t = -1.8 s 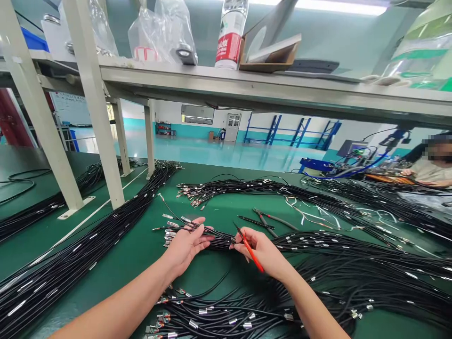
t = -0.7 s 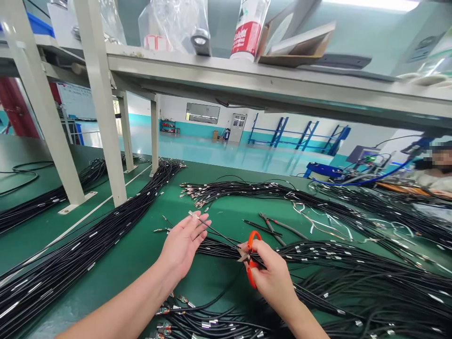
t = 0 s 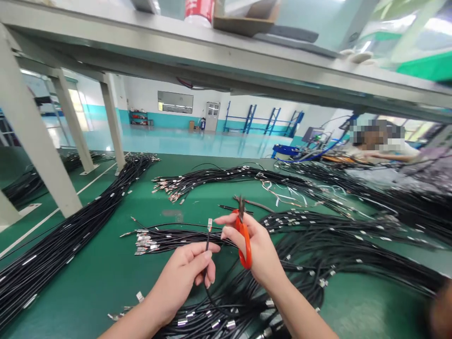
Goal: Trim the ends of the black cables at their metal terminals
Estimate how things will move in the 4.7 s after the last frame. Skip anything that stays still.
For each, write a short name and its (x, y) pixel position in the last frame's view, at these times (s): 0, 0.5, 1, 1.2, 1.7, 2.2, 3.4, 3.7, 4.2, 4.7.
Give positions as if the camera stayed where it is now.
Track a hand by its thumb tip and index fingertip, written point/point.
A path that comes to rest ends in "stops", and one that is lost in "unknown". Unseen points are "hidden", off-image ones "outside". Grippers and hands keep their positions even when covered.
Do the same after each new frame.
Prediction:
orange-handled scissors: (242, 233) (238, 239) (233, 239) (233, 240) (231, 241) (231, 242) (230, 240) (230, 238) (216, 236) (222, 242)
black cable with metal terminal: (207, 250) (212, 265) (206, 265) (205, 265) (203, 266) (203, 268) (200, 267) (180, 282) (174, 304) hidden
left hand: (216, 248)/(222, 247) (223, 253)/(224, 255) (216, 253)/(218, 255) (214, 252)/(216, 256) (213, 251)/(213, 256) (210, 253)/(213, 247) (208, 253)/(206, 251) (185, 263)/(182, 249) (162, 294)/(171, 289) (162, 210)/(167, 210)
right hand: (224, 226)/(225, 223) (221, 233)/(225, 231) (216, 234)/(222, 234) (215, 236)/(222, 234) (213, 236)/(222, 237) (215, 234)/(222, 237) (215, 232)/(221, 235) (217, 232)/(222, 232) (217, 236)/(218, 238) (212, 240)/(218, 242)

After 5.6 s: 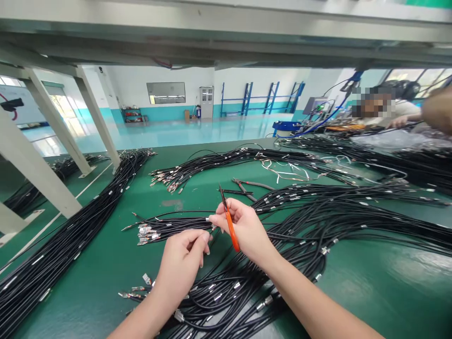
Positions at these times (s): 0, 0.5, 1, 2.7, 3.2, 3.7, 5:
orange-handled scissors: (229, 219) (228, 220) (226, 221) hidden hidden (226, 224) (210, 233)
black cable with metal terminal: (208, 237) (203, 240) (201, 238) hidden hidden (201, 232) (180, 243)

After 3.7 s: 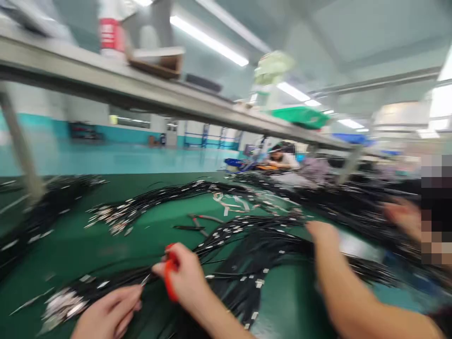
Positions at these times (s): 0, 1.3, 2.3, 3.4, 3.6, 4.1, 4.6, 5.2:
orange-handled scissors: (170, 270) (153, 285) (165, 272) (164, 272) (155, 278) (149, 280) (148, 282) (148, 284)
black cable with metal terminal: (140, 287) (111, 310) (121, 307) (118, 323) (118, 312) (119, 316) (121, 317) (123, 317)
left hand: (152, 286)/(144, 288) (129, 280)/(127, 284) (139, 285)/(137, 300) (136, 286)/(137, 280) (129, 278)/(131, 271) (129, 279)/(130, 273) (132, 279)/(131, 274) (132, 281)/(132, 271)
right hand: (152, 274)/(160, 263) (159, 277)/(160, 276) (145, 271)/(150, 277) (146, 268)/(151, 273) (145, 277)/(155, 274) (151, 279)/(151, 274) (153, 277)/(154, 278) (154, 279)/(153, 281)

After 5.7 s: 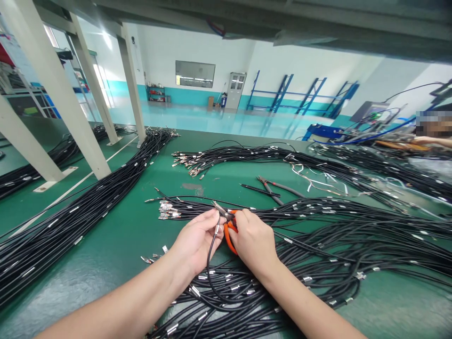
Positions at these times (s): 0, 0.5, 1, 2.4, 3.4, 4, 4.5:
orange-handled scissors: (230, 223) (251, 216) (259, 220) (269, 229) (278, 253) stops
black cable with metal terminal: (214, 237) (219, 242) (222, 236) (225, 237) (223, 246) stops
left hand: (219, 215)/(218, 210) (236, 223)/(241, 224) (239, 226)/(239, 230) (235, 236)/(237, 243) (234, 245)/(237, 250) stops
right hand: (235, 221)/(234, 223) (235, 211)/(235, 218) (239, 210)/(248, 227) (250, 235)/(269, 233) (268, 253)/(281, 252) (269, 253)/(283, 255) (262, 253)/(285, 260)

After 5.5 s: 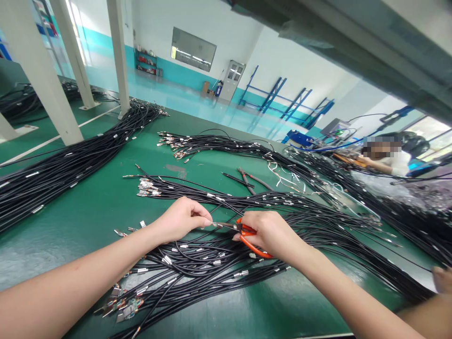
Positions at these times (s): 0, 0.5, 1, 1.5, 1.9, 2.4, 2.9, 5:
orange-handled scissors: (244, 232) (237, 214) (230, 209) (232, 212) (233, 213) (251, 203) (237, 206) hidden
black cable with metal terminal: (198, 222) (201, 218) (200, 213) (200, 215) (201, 215) (193, 198) (139, 239) hidden
left hand: (210, 222)/(212, 225) (213, 217)/(210, 225) (212, 210)/(209, 216) (213, 209)/(211, 213) (215, 209)/(212, 213) (206, 197)/(202, 193) (136, 231)/(137, 217) unknown
right hand: (231, 233)/(248, 234) (219, 210)/(227, 220) (215, 206)/(220, 213) (217, 207)/(222, 215) (220, 207)/(221, 215) (237, 193)/(240, 207) (234, 202)/(232, 210) unknown

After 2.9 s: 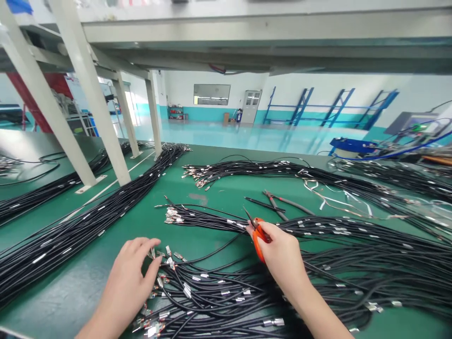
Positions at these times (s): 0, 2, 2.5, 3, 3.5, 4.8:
orange-handled scissors: (256, 234) hidden hidden (233, 235) (232, 235) (230, 237)
black cable with metal terminal: hidden hidden hidden (204, 228) (195, 232) (196, 232)

